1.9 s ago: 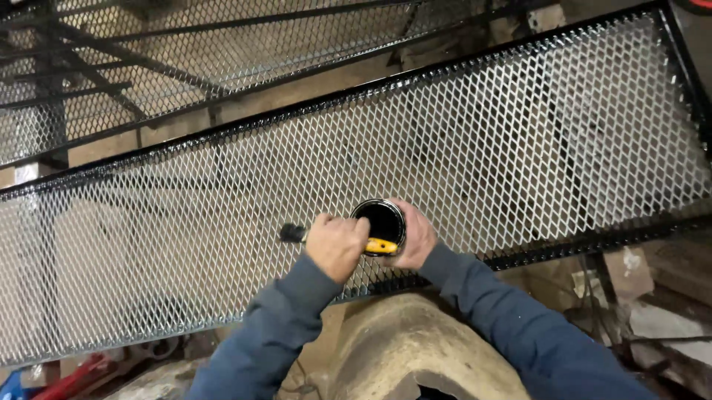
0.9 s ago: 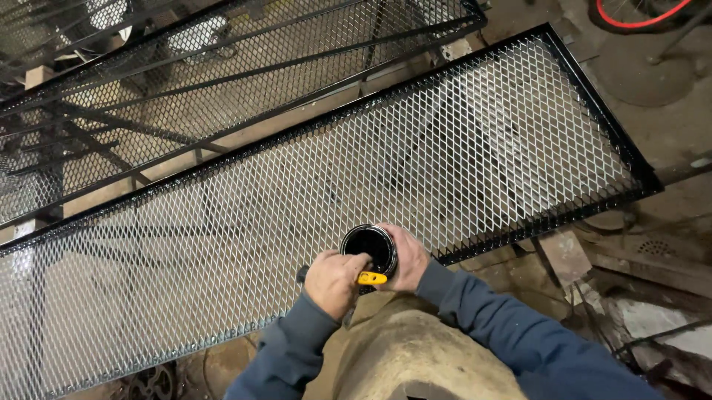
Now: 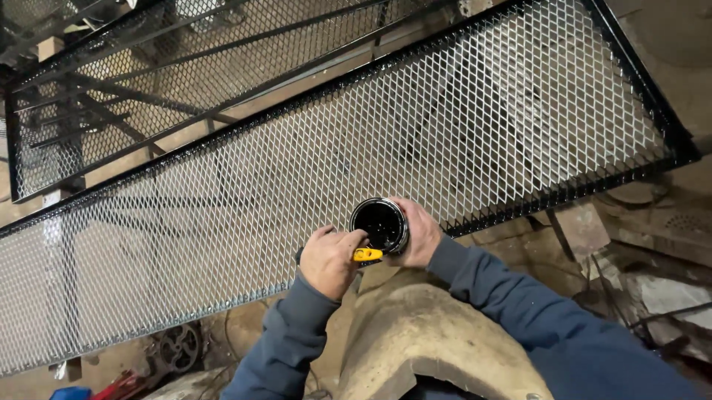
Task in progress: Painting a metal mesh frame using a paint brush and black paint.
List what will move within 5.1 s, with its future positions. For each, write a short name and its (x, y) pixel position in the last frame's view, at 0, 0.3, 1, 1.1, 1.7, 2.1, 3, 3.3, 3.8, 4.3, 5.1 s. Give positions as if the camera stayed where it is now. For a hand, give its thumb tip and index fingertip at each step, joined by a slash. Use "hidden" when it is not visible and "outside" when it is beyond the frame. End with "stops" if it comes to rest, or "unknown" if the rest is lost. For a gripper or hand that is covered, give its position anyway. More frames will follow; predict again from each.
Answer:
yellow-handled paint brush: (339, 254) (335, 239) (285, 243) (284, 244) (278, 246) (281, 244) (336, 242) (333, 242) (249, 255) (221, 230) (215, 224)
small can of black paint: (379, 227) (383, 221) (389, 216) (388, 215) (387, 217) (388, 216) (375, 222) (367, 229) (353, 224) (236, 273) (236, 273)
left hand: (359, 253)/(365, 237) (322, 251)/(320, 242) (256, 259)/(253, 248) (257, 259)/(253, 247) (249, 262)/(246, 256) (253, 261)/(248, 255) (334, 252)/(334, 237) (359, 237)/(356, 230) (260, 234)/(257, 227) (209, 223)/(219, 221) (200, 223)/(201, 229)
right hand: (385, 255)/(392, 200) (382, 251)/(399, 196) (384, 246)/(408, 191) (384, 247)/(408, 190) (385, 247)/(408, 192) (387, 248)/(409, 192) (375, 252)/(392, 197) (364, 258)/(382, 204) (347, 256)/(366, 201) (270, 321)/(286, 259) (292, 265)/(306, 235)

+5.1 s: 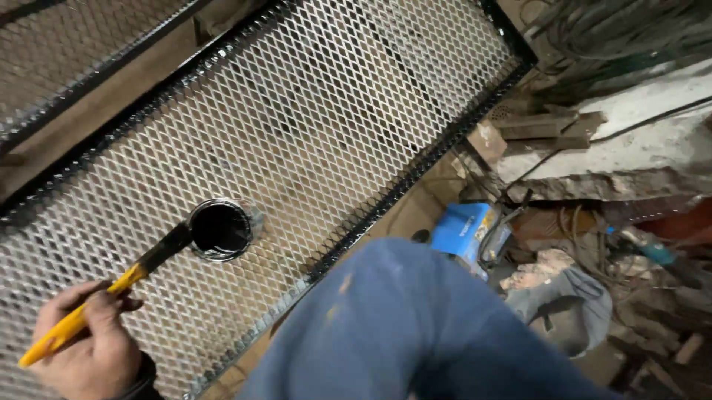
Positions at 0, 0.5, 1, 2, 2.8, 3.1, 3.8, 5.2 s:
yellow-handled paint brush: (122, 282) (212, 257) (245, 226) (207, 263) (264, 367) (272, 340) (287, 301) (281, 319)
left hand: (99, 292)/(105, 298) (213, 262)/(199, 253) (252, 228)/(239, 225) (199, 263)/(195, 266) (265, 368)/(261, 360) (273, 332)/(271, 335) (297, 292)/(292, 296) (287, 309)/(281, 315)
right hand: (290, 259)/(285, 220) (416, 174)/(419, 171) (466, 246)/(477, 248) (449, 237)/(460, 235) (443, 227)/(450, 221) (448, 232)/(454, 226) stops

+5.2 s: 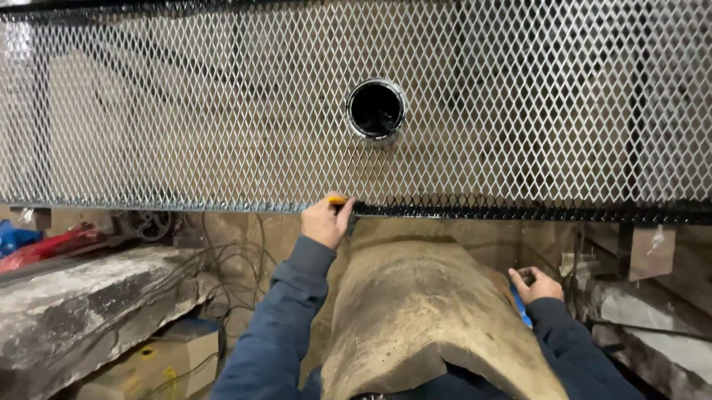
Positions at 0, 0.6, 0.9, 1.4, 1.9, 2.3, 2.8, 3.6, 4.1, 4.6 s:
yellow-handled paint brush: (342, 203) (369, 224) (358, 231) (349, 226) (353, 207) (342, 206) (329, 236) (334, 213) (344, 212) (335, 206)
left hand: (353, 200)/(344, 201) (378, 222)/(373, 217) (365, 230)/(360, 226) (358, 223)/(351, 222) (362, 206)/(351, 204) (351, 206)/(340, 202) (340, 234)/(335, 226) (344, 208)/(341, 211) (349, 207)/(345, 210) (343, 202)/(335, 207)
right hand: (511, 276)/(521, 276) (508, 270)/(517, 271) (511, 269)/(521, 268) (508, 267)/(519, 263) (510, 267)/(526, 265) (508, 267)/(526, 259) (507, 266)/(524, 259) (505, 279)/(514, 278) stops

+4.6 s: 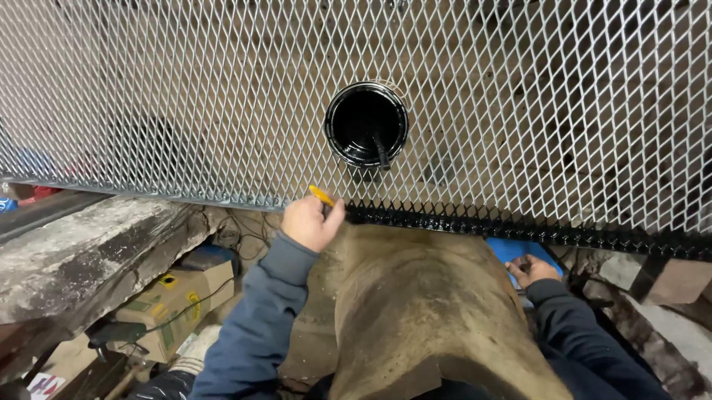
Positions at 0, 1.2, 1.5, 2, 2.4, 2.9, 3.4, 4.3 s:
yellow-handled paint brush: (330, 202) (316, 163) (376, 110) (390, 97) (381, 98) (260, 196) (316, 213) (309, 205)
left hand: (339, 199)/(330, 203) (310, 176)/(296, 159) (377, 119)/(373, 102) (390, 106)/(386, 90) (382, 106)/(373, 87) (236, 203)/(245, 192) (322, 206)/(312, 209) (319, 201)/(307, 202)

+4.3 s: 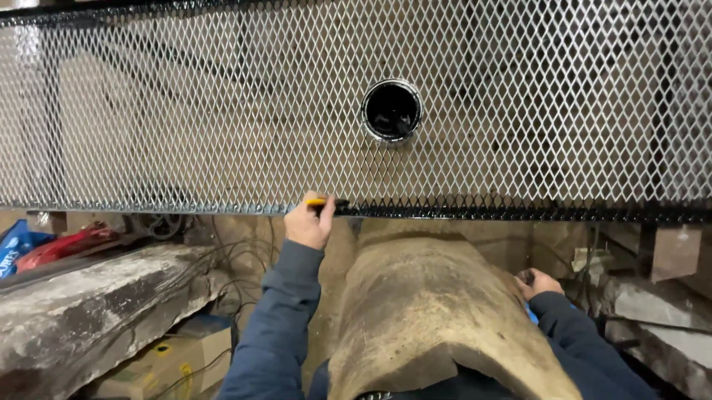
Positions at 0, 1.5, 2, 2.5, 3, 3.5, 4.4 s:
yellow-handled paint brush: (327, 203) (385, 183) (352, 202) (327, 231) (317, 231) (337, 215) (309, 198)
left hand: (335, 199)/(325, 201) (395, 185)/(385, 180) (359, 202)/(350, 201) (333, 227)/(329, 222) (324, 223)/(319, 215) (343, 212)/(340, 206) (320, 192)/(315, 200)
right hand: (515, 280)/(531, 269) (495, 298)/(503, 293) (503, 282)/(512, 267) (511, 268)/(513, 249) (506, 270)/(513, 254) (511, 281)/(512, 268) (510, 280)/(509, 270)

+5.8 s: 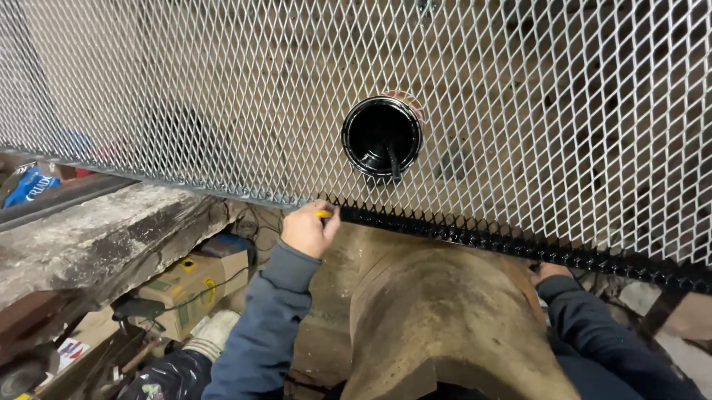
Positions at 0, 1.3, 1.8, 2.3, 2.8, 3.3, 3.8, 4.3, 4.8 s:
yellow-handled paint brush: (330, 214) (322, 191) (297, 223) (324, 219) (339, 143) (342, 136) (307, 148) (264, 210) (336, 178)
left hand: (339, 210)/(331, 212) (328, 191)/(316, 194) (306, 218)/(311, 212) (320, 220)/(326, 211) (345, 143)/(334, 133) (347, 138)/(334, 126) (316, 155)/(303, 142) (259, 211)/(256, 202) (340, 175)/(333, 175)
right hand: (523, 268)/(530, 259) (525, 258)/(535, 250) (530, 259)/(539, 247) (532, 251)/(541, 239) (527, 255)/(537, 247) (536, 257)/(538, 243) (526, 251)/(541, 242) (543, 244)/(543, 240) (529, 264)/(535, 253)

